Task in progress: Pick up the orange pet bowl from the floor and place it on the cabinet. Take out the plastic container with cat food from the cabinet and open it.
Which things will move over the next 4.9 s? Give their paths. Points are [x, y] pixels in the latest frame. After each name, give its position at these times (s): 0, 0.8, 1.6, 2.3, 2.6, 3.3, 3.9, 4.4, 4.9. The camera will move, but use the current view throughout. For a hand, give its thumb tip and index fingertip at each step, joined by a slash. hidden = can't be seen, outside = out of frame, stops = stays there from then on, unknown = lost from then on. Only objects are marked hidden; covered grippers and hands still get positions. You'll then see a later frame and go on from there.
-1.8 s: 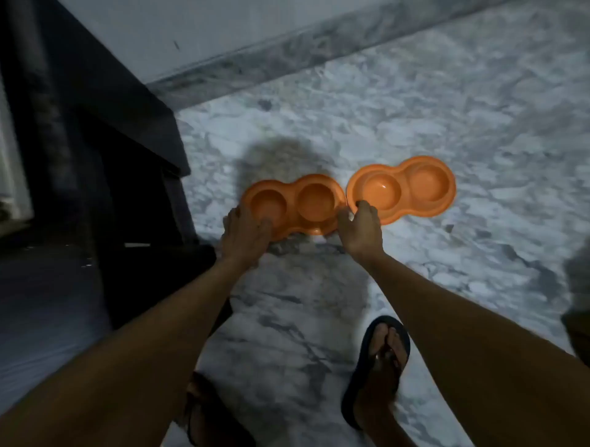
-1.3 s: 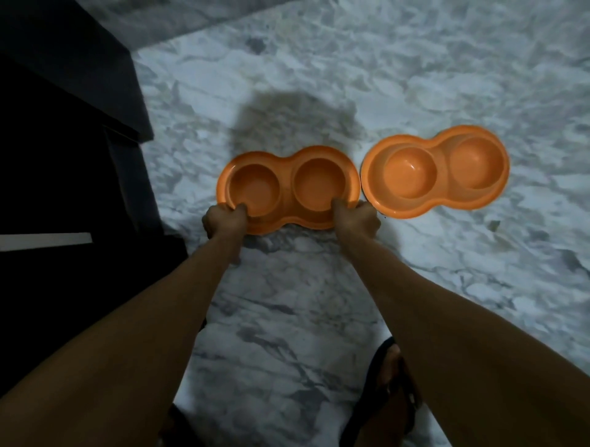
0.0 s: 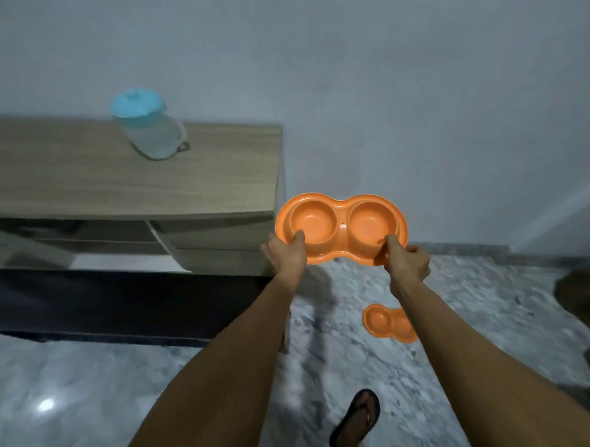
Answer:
orange double pet bowl: [342, 229] [75, 180] [83, 160] [90, 162] stops
left hand: [298, 229]/[283, 238] [14, 184]/[9, 201] [39, 150]/[43, 171] [53, 156]/[48, 174] [51, 154]/[46, 174] outside outside [23, 229]/[28, 228] [26, 226]/[34, 227]
right hand: [386, 234]/[396, 250] [117, 174]/[137, 186] [104, 153]/[122, 169] [110, 157]/[127, 173] [109, 156]/[124, 174] [64, 180]/[90, 192] [29, 238]/[28, 245] [63, 226]/[72, 226] [67, 223]/[79, 222]

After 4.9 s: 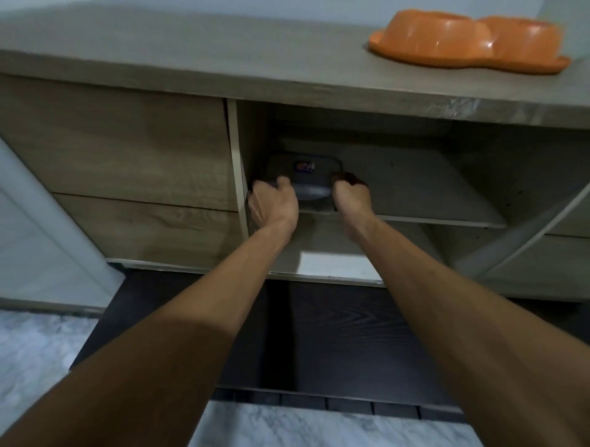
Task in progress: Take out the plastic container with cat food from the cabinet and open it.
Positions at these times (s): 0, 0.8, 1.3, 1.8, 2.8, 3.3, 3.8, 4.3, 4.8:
clear plastic food container: [306, 188] [298, 33] outside outside [290, 37] [286, 14] [289, 48] [283, 39] [286, 13]
clear container lid with blue rim: [305, 171] outside outside outside [290, 20] outside [290, 33] [283, 28] [286, 3]
left hand: [278, 174]/[271, 183] outside/[208, 30] outside outside outside/[233, 26] outside/[207, 6] [278, 11]/[252, 54] [267, 28]/[252, 62] outside/[250, 9]
right hand: [331, 179]/[331, 182] [396, 10]/[377, 26] outside outside [350, 5]/[331, 19] outside [275, 6]/[281, 41] outside/[323, 23] outside/[334, 17]

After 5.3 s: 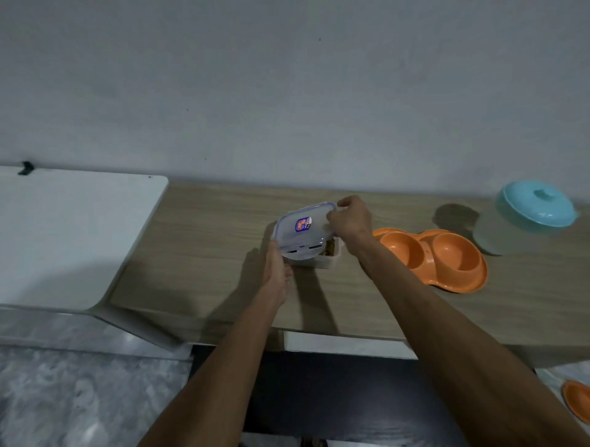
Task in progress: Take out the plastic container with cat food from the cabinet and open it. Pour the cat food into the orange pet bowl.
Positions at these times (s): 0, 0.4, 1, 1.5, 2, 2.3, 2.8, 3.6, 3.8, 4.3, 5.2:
clear plastic food container: [311, 253] [308, 243] [309, 242] [308, 243] [356, 219] [434, 219] [453, 224] [455, 227] [456, 227] [459, 226] [440, 214]
clear container lid with blue rim: [303, 228] [304, 185] [309, 207] stops
left hand: [276, 239]/[292, 247] [283, 243]/[279, 242] [284, 245]/[283, 243] [283, 247]/[281, 246] [301, 228]/[314, 245] [397, 268]/[375, 252] [406, 284]/[374, 247] [401, 283]/[373, 250] stops
right hand: [332, 213]/[336, 206] [334, 180]/[336, 174] [340, 207]/[337, 203] [334, 237]/[339, 240] [382, 218]/[391, 222] [455, 214]/[473, 221] [462, 220]/[484, 221] [457, 233]/[477, 224] [457, 232]/[477, 223] [460, 234]/[481, 224] [466, 211]/[472, 217]

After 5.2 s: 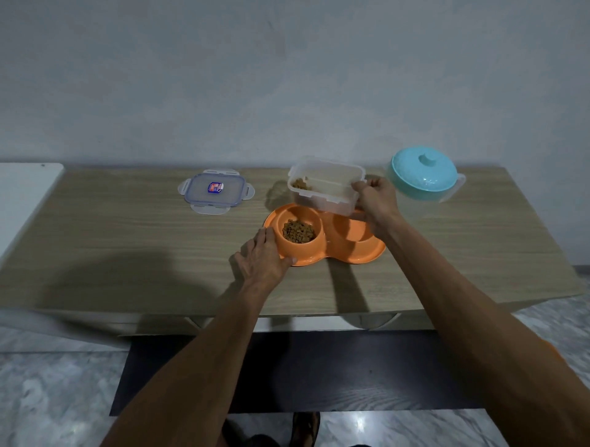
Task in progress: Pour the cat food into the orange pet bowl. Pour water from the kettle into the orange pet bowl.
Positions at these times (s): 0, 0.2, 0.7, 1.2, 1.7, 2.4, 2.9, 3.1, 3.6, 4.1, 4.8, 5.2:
clear plastic food container: [325, 185] [306, 169] [291, 178] stops
clear pitcher with blue lid: [419, 182] [419, 182] [419, 182] [419, 182] [419, 182] [418, 183] [416, 183] [417, 186] [419, 190] [421, 193] stops
left hand: [297, 259]/[272, 228] [296, 258]/[272, 227] [296, 257]/[270, 224] [297, 253]/[270, 215] [357, 244]/[329, 205] [367, 242]/[329, 210] stops
right hand: [351, 181]/[359, 186] [332, 163]/[336, 168] [316, 169]/[317, 174] [345, 181]/[343, 182] [454, 209]/[441, 217] [450, 161]/[444, 176] [444, 171]/[445, 175] [447, 170]/[452, 176] [449, 167]/[460, 174] [453, 166]/[461, 175] [457, 163]/[466, 174] [457, 163]/[467, 174]

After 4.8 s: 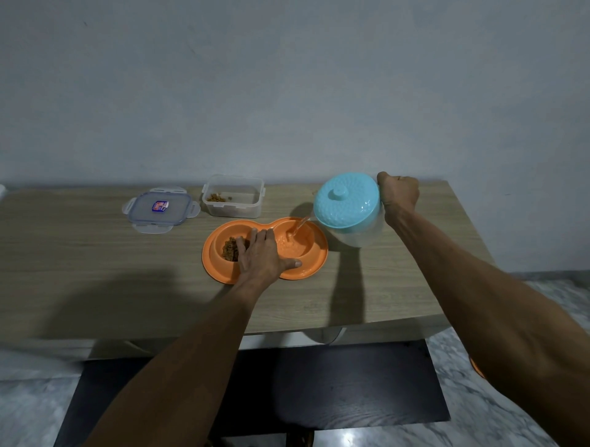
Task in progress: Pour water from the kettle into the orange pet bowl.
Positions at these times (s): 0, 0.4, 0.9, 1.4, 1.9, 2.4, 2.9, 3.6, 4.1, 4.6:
clear pitcher with blue lid: [349, 208] [350, 208] [350, 207] [351, 206] [352, 208] [351, 207] [349, 206] [347, 197] [340, 191] [341, 192]
right hand: [381, 180]/[387, 190] [381, 180]/[388, 190] [380, 178]/[389, 188] [383, 177]/[392, 187] [382, 179]/[395, 187] [381, 177]/[391, 186] [376, 179]/[390, 186] [374, 181]/[383, 184] [366, 181]/[372, 183] [390, 197]/[371, 203]

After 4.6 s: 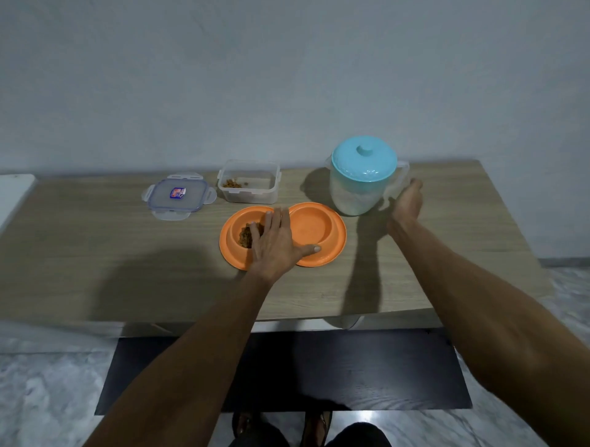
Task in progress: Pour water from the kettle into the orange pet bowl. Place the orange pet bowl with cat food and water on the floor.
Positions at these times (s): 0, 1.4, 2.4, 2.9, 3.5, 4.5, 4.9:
orange double pet bowl: [283, 236] [428, 301] outside outside [487, 323] [460, 332] [461, 331]
left hand: [319, 244]/[284, 206] [384, 281]/[356, 274] outside outside/[576, 306] [466, 326]/[462, 328] [444, 333]/[441, 332] [492, 334]/[477, 336]
right hand: [414, 180]/[393, 186] [502, 334]/[514, 349] outside outside [517, 329]/[515, 331] [484, 336]/[486, 339] [533, 339]/[532, 341]

